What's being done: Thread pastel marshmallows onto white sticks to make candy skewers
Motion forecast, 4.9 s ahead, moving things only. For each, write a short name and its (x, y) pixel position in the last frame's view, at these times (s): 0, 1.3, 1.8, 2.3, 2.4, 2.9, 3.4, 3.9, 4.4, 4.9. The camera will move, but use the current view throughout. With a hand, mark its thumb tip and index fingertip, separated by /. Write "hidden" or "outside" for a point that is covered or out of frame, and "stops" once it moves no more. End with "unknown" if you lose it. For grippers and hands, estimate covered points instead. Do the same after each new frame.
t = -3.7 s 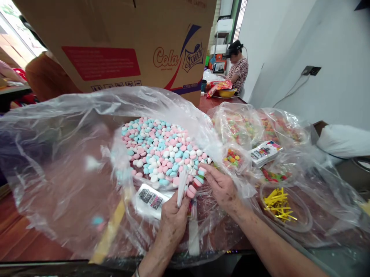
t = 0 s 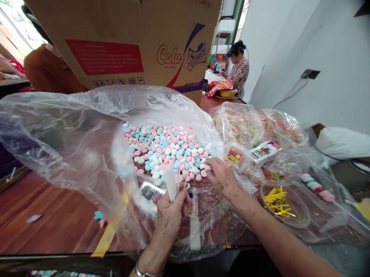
bundle of white sticks: (171, 183) (176, 184) (177, 183) (189, 185) (189, 185) (188, 183) (183, 183) (174, 180) (169, 163) (181, 170)
white stick skewer with marshmallows and orange candy: (186, 185) (188, 186) (190, 184) (201, 182) (201, 181) (197, 182) (192, 183) (187, 184) (183, 174) (190, 177)
pale pink and white marshmallow: hidden hidden hidden (211, 165) (210, 165) (205, 167) (197, 171) (187, 182) hidden hidden
left hand: (186, 188)/(185, 187) (189, 189)/(188, 189) (192, 189)/(190, 189) (195, 194)/(195, 192) (194, 193)/(196, 192) (194, 192)/(194, 192) (191, 192)/(191, 190) (189, 187)/(188, 194) (190, 175)/(187, 178) (194, 181)/(192, 186)
right hand: (207, 172)/(203, 170) (209, 178)/(207, 180) (207, 183)/(203, 186) (211, 164)/(212, 163) (211, 164)/(212, 163) (207, 168)/(204, 164) (203, 173)/(195, 165) (203, 170)/(196, 163) (210, 169)/(206, 170) (227, 185)/(222, 188)

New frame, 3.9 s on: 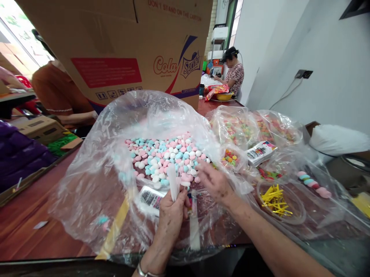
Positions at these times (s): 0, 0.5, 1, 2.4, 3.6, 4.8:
bundle of white sticks: (173, 182) (168, 166) (179, 172) (183, 175) (188, 180) (188, 178)
white stick skewer with marshmallows and orange candy: (186, 185) (181, 175) (188, 179) (193, 179) (199, 182) (198, 180)
pale pink and white marshmallow: (186, 183) hidden hidden (194, 178) (198, 182) (197, 182)
left hand: (187, 188)/(187, 195) (188, 177)/(185, 180) (192, 182)/(191, 187) (193, 186)/(192, 191) (196, 190)/(195, 196) (195, 190)/(195, 196)
right hand: (200, 172)/(194, 165) (209, 171)/(205, 171) (225, 186)/(221, 188) (220, 186)/(221, 190) (210, 170)/(212, 168) (209, 173)/(202, 170)

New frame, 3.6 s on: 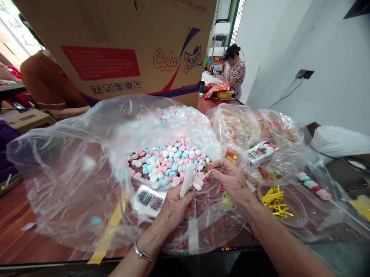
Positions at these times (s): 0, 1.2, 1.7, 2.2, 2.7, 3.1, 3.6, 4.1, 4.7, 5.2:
bundle of white sticks: (187, 180) (187, 179) (171, 174) (171, 174) (172, 173) (173, 174) (184, 177) stops
white stick skewer with marshmallows and orange candy: (198, 182) (198, 181) (186, 174) (185, 174) (186, 174) (187, 174) (195, 178) stops
pale pink and white marshmallow: (198, 183) (196, 183) (185, 176) (184, 176) (186, 176) (185, 176) (193, 179) stops
left hand: (196, 191)/(195, 198) (195, 191)/(194, 198) (186, 181)/(185, 188) (185, 181)/(185, 187) (186, 181)/(185, 187) (187, 181)/(186, 188) (190, 187)/(192, 191) (190, 188)/(191, 195) stops
right hand: (211, 170)/(213, 168) (209, 173)/(203, 171) (204, 170)/(200, 168) (202, 173)/(197, 174) (197, 180)/(194, 180) (198, 181)/(193, 182) (205, 165)/(207, 162) (205, 164)/(206, 160) (203, 168)/(198, 163) (202, 169)/(197, 166)

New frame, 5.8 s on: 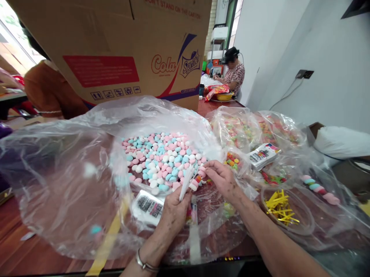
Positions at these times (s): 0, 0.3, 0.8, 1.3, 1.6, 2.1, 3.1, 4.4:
pink marshmallow: (202, 170) (204, 170) (206, 167) (201, 171) (199, 173) (195, 175) (198, 174) (199, 174)
left hand: (191, 192)/(194, 196) (191, 192)/(194, 197) (192, 192)/(193, 198) (190, 192)/(192, 198) (190, 192)/(190, 200) (190, 189)/(189, 200) (192, 189)/(189, 206) (192, 189)/(190, 206)
right hand: (205, 169)/(203, 170) (205, 170)/(202, 167) (208, 167)/(205, 165) (205, 172)/(200, 167) (202, 175)/(197, 169) (200, 178)/(192, 169) (234, 197)/(225, 197) (229, 197)/(221, 196)

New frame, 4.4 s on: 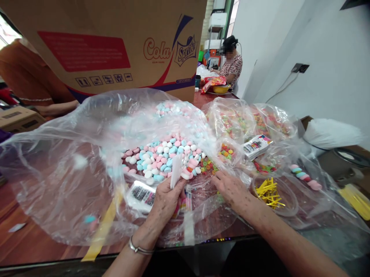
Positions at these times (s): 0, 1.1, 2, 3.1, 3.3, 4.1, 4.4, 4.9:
bundle of white sticks: (176, 172) (185, 173) (184, 174) (165, 168) (164, 168) (170, 170) stops
white stick skewer with marshmallows and orange candy: (188, 171) (195, 174) (195, 176) (182, 166) (181, 166) (185, 166) stops
pale pink and white marshmallow: (186, 175) (191, 178) (191, 179) (179, 171) (179, 171) (181, 172) stops
pink marshmallow: (193, 164) (199, 169) (198, 172) (184, 160) (184, 160) (188, 161) stops
left hand: (186, 178)/(183, 195) (190, 183)/(186, 195) (189, 184)/(187, 194) (180, 176)/(179, 186) (180, 176)/(179, 184) (183, 177)/(180, 191) stops
right hand: (222, 186)/(214, 185) (209, 166)/(205, 163) (203, 172)/(200, 168) (199, 173)/(194, 170) (196, 175)/(190, 174) (204, 172)/(197, 171) (204, 174)/(199, 175) (206, 173)/(202, 175)

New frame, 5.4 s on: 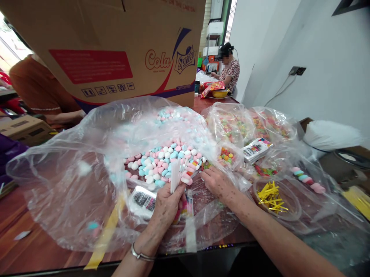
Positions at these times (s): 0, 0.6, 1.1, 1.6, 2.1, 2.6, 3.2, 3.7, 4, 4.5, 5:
bundle of white sticks: (175, 175) (184, 179) (183, 179) (181, 177) (179, 177) (183, 178) (181, 177) (173, 178) (174, 172) (171, 171) (147, 175)
white stick skewer with marshmallows and orange candy: (190, 172) (196, 175) (197, 173) (195, 173) (193, 175) (198, 169) (200, 169) (214, 158) (315, 149) (311, 166) (306, 185)
pale pink and white marshmallow: (187, 178) (191, 182) (191, 182) (189, 180) (188, 181) (193, 179) (193, 177) (206, 169) (227, 173) (267, 182) (316, 192)
pink marshmallow: (194, 167) (198, 172) (198, 171) (197, 171) (194, 172) (201, 168) (202, 166) (215, 158) (314, 148) (309, 165) (304, 184)
blue marshmallow: (205, 171) (206, 162) (205, 163) (201, 163) (198, 166) (205, 160) (207, 159) (219, 148) (310, 138) (303, 157) (295, 177)
left hand: (187, 182)/(185, 197) (190, 187)/(189, 200) (190, 186)/(191, 196) (187, 186)/(185, 198) (188, 185)/(185, 198) (191, 186)/(189, 195) (190, 185)/(189, 195) (193, 184)/(190, 192) (191, 180)/(186, 198) (184, 177)/(187, 192) (167, 177)/(170, 178)
right hand: (205, 179)/(201, 181) (206, 163)/(205, 157) (206, 165)/(204, 157) (205, 168)/(199, 158) (199, 175)/(194, 163) (203, 167)/(202, 153) (203, 166)/(204, 150) (208, 164)/(207, 153) (300, 157)/(294, 151) (299, 162)/(295, 157) (191, 179)/(189, 181)

